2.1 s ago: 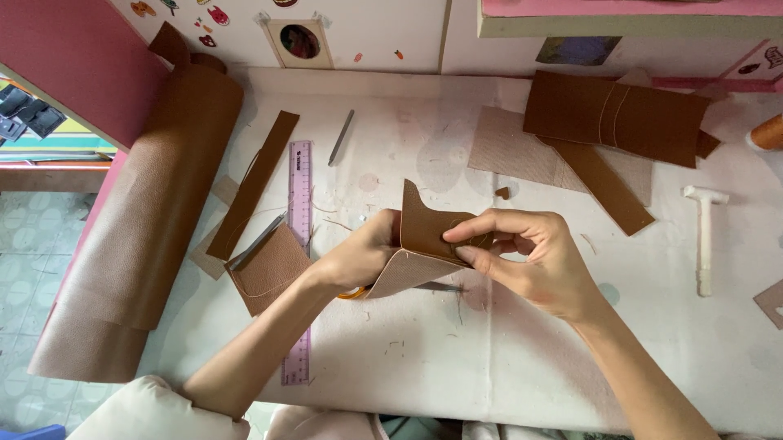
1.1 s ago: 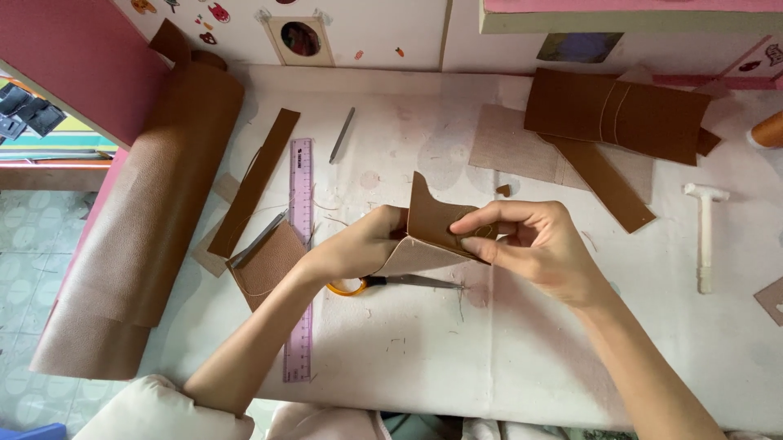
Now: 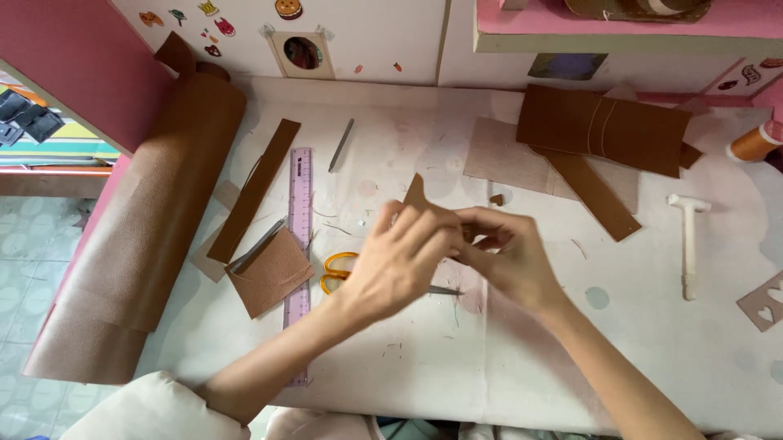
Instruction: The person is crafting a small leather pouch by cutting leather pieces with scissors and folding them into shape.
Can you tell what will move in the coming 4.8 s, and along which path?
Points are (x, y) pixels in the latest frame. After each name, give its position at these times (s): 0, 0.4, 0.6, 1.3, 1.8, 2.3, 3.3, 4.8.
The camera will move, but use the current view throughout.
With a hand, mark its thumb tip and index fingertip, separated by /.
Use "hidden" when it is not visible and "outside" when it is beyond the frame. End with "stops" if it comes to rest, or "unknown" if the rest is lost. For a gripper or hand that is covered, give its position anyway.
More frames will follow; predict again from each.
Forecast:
small brown stitched leather pouch: (428, 208) (449, 183) (537, 133) (596, 122) (436, 192) (444, 204) (428, 192) (446, 206)
sewing needle with tan thread: (433, 231) (444, 224) (404, 189) (293, 160) (420, 214) (422, 219) hidden hidden
left hand: (446, 237)/(455, 242) (427, 229)/(444, 246) (389, 187)/(402, 186) (280, 165)/(286, 169) (427, 218)/(424, 231) (427, 222)/(419, 238) (429, 213)/(405, 249) (438, 219)/(424, 255)
right hand: (443, 245)/(433, 219) (465, 214)/(458, 193) (539, 169)/(534, 154) (592, 151)/(600, 128) (457, 208)/(458, 167) (460, 212)/(453, 216) (464, 207)/(451, 199) (454, 216)/(450, 223)

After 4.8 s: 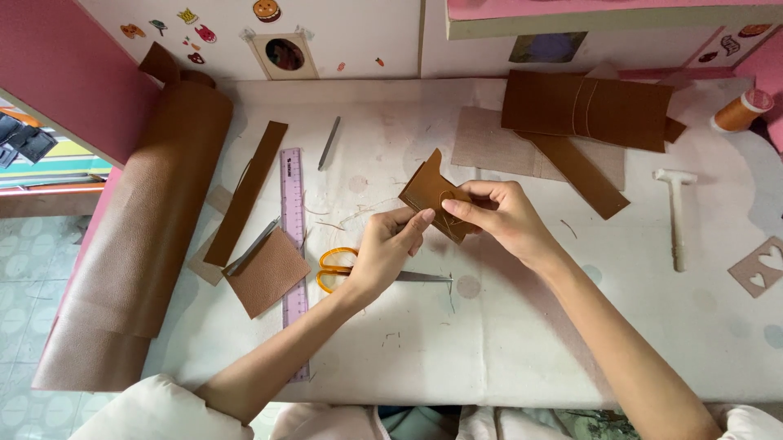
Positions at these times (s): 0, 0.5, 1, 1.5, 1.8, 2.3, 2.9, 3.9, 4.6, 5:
small brown stitched leather pouch: (437, 196) (434, 196) (431, 194) (469, 197) (442, 208) (434, 209) (430, 209) (426, 203) (408, 193) (406, 192)
sewing needle with tan thread: hidden hidden (441, 223) (445, 223) (435, 211) (431, 221) (422, 214) (427, 220) (432, 208) (430, 209)
left hand: (430, 209)/(419, 245) (442, 226)/(430, 247) (436, 230)/(435, 237) (430, 228)/(439, 224) (425, 217)/(422, 213) (421, 229)/(422, 222) (414, 219)/(413, 202) (425, 227)/(419, 220) (412, 215)/(419, 208) (414, 215)/(413, 210)
right hand: (444, 205)/(442, 212) (441, 210)/(443, 218) (442, 226)/(437, 200) (505, 187)/(494, 169) (472, 207)/(463, 196) (444, 234)/(442, 217) (443, 225)/(441, 215) (436, 220)/(433, 210) (449, 216)/(441, 216) (444, 216)/(441, 214)

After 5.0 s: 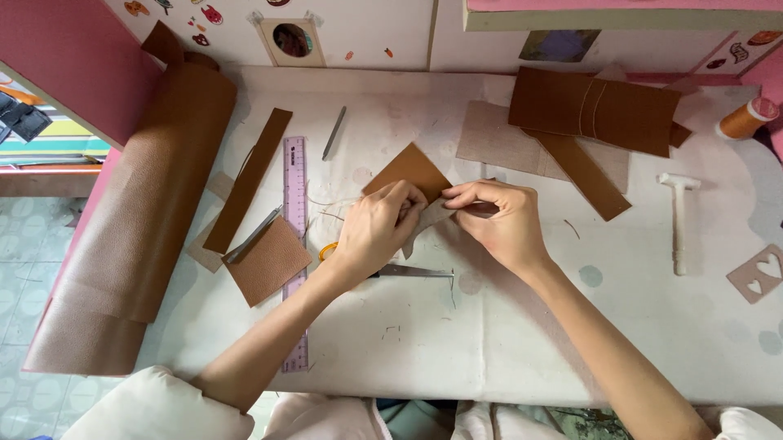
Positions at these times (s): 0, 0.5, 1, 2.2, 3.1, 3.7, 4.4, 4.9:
small brown stitched leather pouch: (412, 183) (425, 191) (409, 204) (407, 202) (407, 207) (416, 205) (418, 207) (406, 213)
orange-handled scissors: (382, 270) (382, 270) (382, 270) (379, 247) (287, 153) (267, 153) stops
sewing needle with tan thread: (436, 202) (432, 209) (429, 216) (426, 218) (425, 215) (451, 198) (483, 178) (538, 152)
left hand: (418, 207)/(418, 203) (421, 206)/(420, 202) (326, 275)/(334, 266) (358, 274)/(329, 276) (270, 177)/(259, 182) (410, 226)/(409, 209) (411, 218)/(407, 210) (402, 220)/(399, 216)
right hand: (450, 210)/(447, 207) (432, 217)/(434, 216) (431, 217)/(428, 217) (425, 221)/(423, 216) (426, 214)/(423, 215) (450, 197)/(452, 202) (488, 174)/(479, 189) (542, 150)/(540, 154)

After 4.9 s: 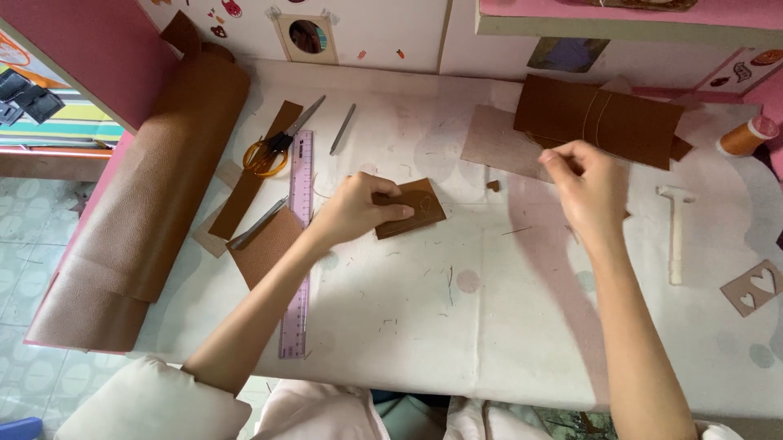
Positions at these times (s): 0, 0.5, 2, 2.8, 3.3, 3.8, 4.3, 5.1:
small brown stitched leather pouch: (411, 207) (396, 153) (388, 155) stops
sewing needle with tan thread: (542, 155) (556, 148) (448, 192) (453, 188) (452, 189) (456, 189) (452, 181) (452, 198)
left hand: (406, 215)/(404, 211) (390, 153)/(384, 153) (438, 195)/(446, 199) (445, 186)/(444, 200) (445, 196)/(450, 191) (447, 196)/(450, 187) (430, 182)/(439, 178) (438, 185)/(443, 191)
right hand: (546, 154)/(544, 157) (564, 158)/(556, 162) (456, 195)/(451, 194) (465, 180)/(463, 191) (456, 184)/(462, 190) (459, 186)/(460, 193) (467, 185)/(468, 194) (457, 198)/(460, 210)

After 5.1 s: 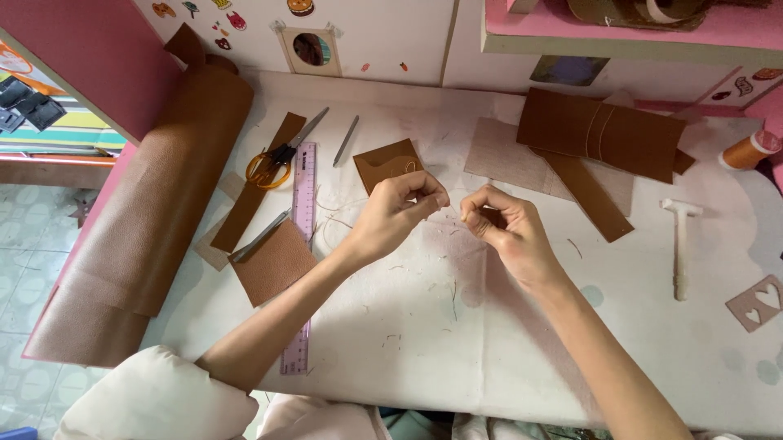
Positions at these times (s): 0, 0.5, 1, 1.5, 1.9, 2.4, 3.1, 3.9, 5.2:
small brown stitched leather pouch: (388, 165) (388, 165) (388, 165) (388, 165) (388, 165) (388, 165) (388, 165) (388, 165) (400, 185)
sewing needle with tan thread: (455, 211) (450, 201) (442, 189) (387, 219) (393, 215) (423, 253) (387, 235) (151, 196) (381, 148)
left hand: (441, 199)/(446, 204) (430, 186)/(434, 193) (399, 182)/(401, 181) (380, 207)/(380, 207) (387, 220)/(383, 213) (416, 258)/(429, 254) (297, 148)/(300, 153) outside (398, 191)/(390, 165)
right hand: (460, 212)/(463, 224) (467, 208)/(466, 220) (482, 199)/(477, 207) (477, 225)/(482, 229) (482, 206)/(479, 194) (415, 249)/(418, 286) (435, 261)/(423, 295) (486, 221)/(492, 240) (422, 180)/(414, 181)

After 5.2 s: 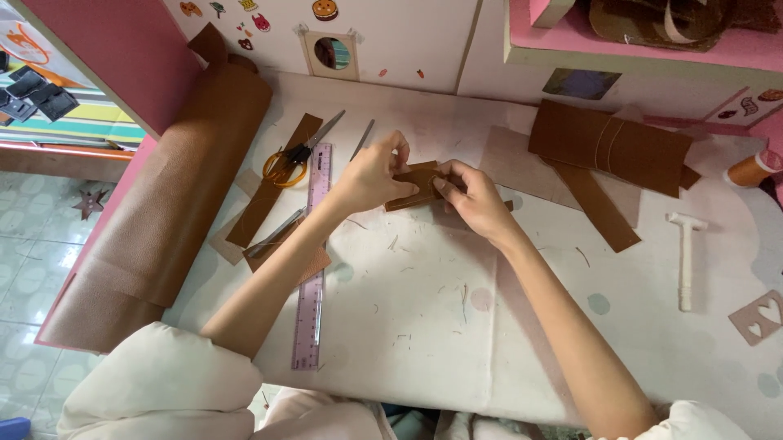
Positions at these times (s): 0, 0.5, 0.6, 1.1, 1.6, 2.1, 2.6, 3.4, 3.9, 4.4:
small brown stitched leather pouch: (416, 186) (427, 194) (429, 196) (427, 206) (426, 210) (417, 183) (407, 183) (409, 173) stops
sewing needle with tan thread: (398, 149) hidden hidden hidden hidden (365, 139) (385, 177) (394, 166) (392, 159) (397, 156)
left hand: (412, 192)/(405, 166) (418, 207)/(411, 175) (418, 212)/(414, 179) (413, 218)/(414, 183) (411, 223)/(412, 185) (359, 137)/(383, 140) (395, 187)/(413, 187) (408, 193)/(409, 199) (411, 196)/(406, 199) (418, 185)/(405, 199)
right hand: (436, 181)/(428, 182) (430, 208)/(439, 207) (427, 216)/(439, 213) (421, 226)/(427, 224) (423, 225)/(426, 227) (431, 203)/(437, 211) (439, 187)/(449, 187) (443, 184)/(449, 180) (444, 183)/(453, 179) (446, 183)/(457, 177)

